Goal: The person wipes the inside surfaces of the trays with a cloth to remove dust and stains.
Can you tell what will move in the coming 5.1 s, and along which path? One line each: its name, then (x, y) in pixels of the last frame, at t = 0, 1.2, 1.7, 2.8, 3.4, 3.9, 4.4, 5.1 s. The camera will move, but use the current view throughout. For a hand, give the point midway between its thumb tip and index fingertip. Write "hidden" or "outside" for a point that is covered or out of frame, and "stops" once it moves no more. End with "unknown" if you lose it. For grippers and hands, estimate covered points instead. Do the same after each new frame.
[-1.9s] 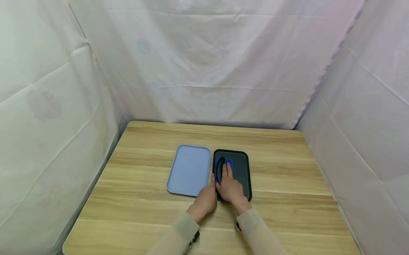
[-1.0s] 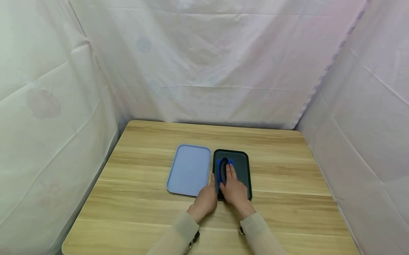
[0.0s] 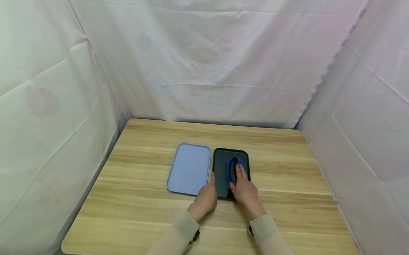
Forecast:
blue scrub brush with black handle: (235, 171) (238, 169) (238, 165) (237, 162) (231, 161) (227, 161) stops
right hand: (234, 175) (237, 171) (237, 167) (235, 163) (229, 162) (224, 162) (223, 162) (220, 164)

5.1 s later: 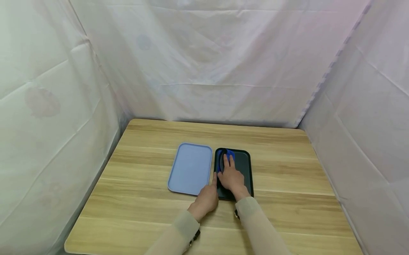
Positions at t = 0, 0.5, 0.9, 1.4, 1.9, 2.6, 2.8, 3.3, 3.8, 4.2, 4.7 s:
blue scrub brush with black handle: (225, 161) (225, 165) (224, 168) (224, 172) (224, 172) (230, 172) (233, 173) (238, 173) (239, 173) (239, 172) (239, 168)
right hand: (222, 164) (221, 168) (220, 171) (220, 174) (221, 174) (227, 175) (230, 175) (236, 176) (237, 176) (237, 175) (237, 171)

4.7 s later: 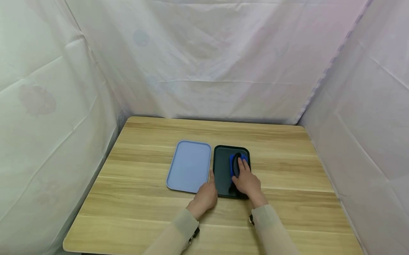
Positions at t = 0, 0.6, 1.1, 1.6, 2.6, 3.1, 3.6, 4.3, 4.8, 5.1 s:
blue scrub brush with black handle: (238, 166) (238, 161) (238, 160) (236, 160) (227, 159) (225, 158) (224, 159) (224, 163) (224, 165) (223, 167)
right hand: (236, 168) (236, 163) (235, 161) (234, 160) (224, 160) (222, 160) (221, 161) (220, 164) (220, 167) (220, 169)

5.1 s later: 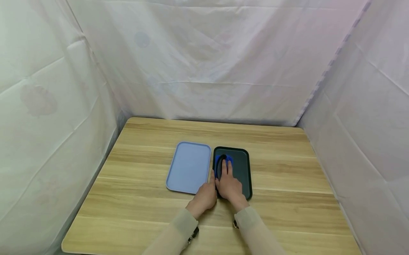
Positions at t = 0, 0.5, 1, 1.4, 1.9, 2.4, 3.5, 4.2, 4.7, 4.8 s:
blue scrub brush with black handle: (223, 168) (223, 170) (223, 171) (225, 171) (230, 172) (234, 172) (237, 172) (237, 168) (237, 165) (237, 164)
right hand: (220, 170) (219, 172) (220, 173) (222, 173) (227, 174) (232, 175) (236, 175) (235, 170) (235, 167) (235, 166)

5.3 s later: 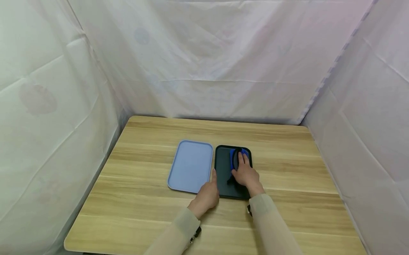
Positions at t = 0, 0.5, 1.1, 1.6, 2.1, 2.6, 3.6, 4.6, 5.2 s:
blue scrub brush with black handle: (239, 161) (238, 159) (232, 159) (228, 158) (225, 158) (225, 161) (225, 169) (231, 170) (237, 170)
right hand: (237, 162) (236, 160) (229, 160) (225, 160) (222, 160) (221, 163) (222, 171) (229, 172) (235, 173)

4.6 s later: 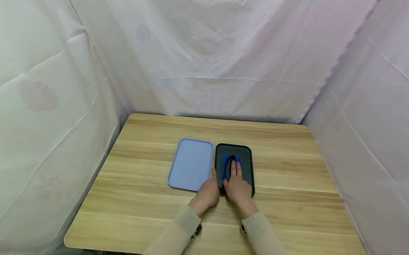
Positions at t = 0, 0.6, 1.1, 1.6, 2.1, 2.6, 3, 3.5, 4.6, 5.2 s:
blue scrub brush with black handle: (231, 169) (237, 169) (240, 170) (241, 167) (241, 162) (241, 158) (239, 157) (234, 156) (226, 157) (226, 162)
right hand: (229, 171) (235, 172) (239, 172) (239, 170) (239, 164) (239, 159) (237, 158) (231, 158) (222, 157) (222, 163)

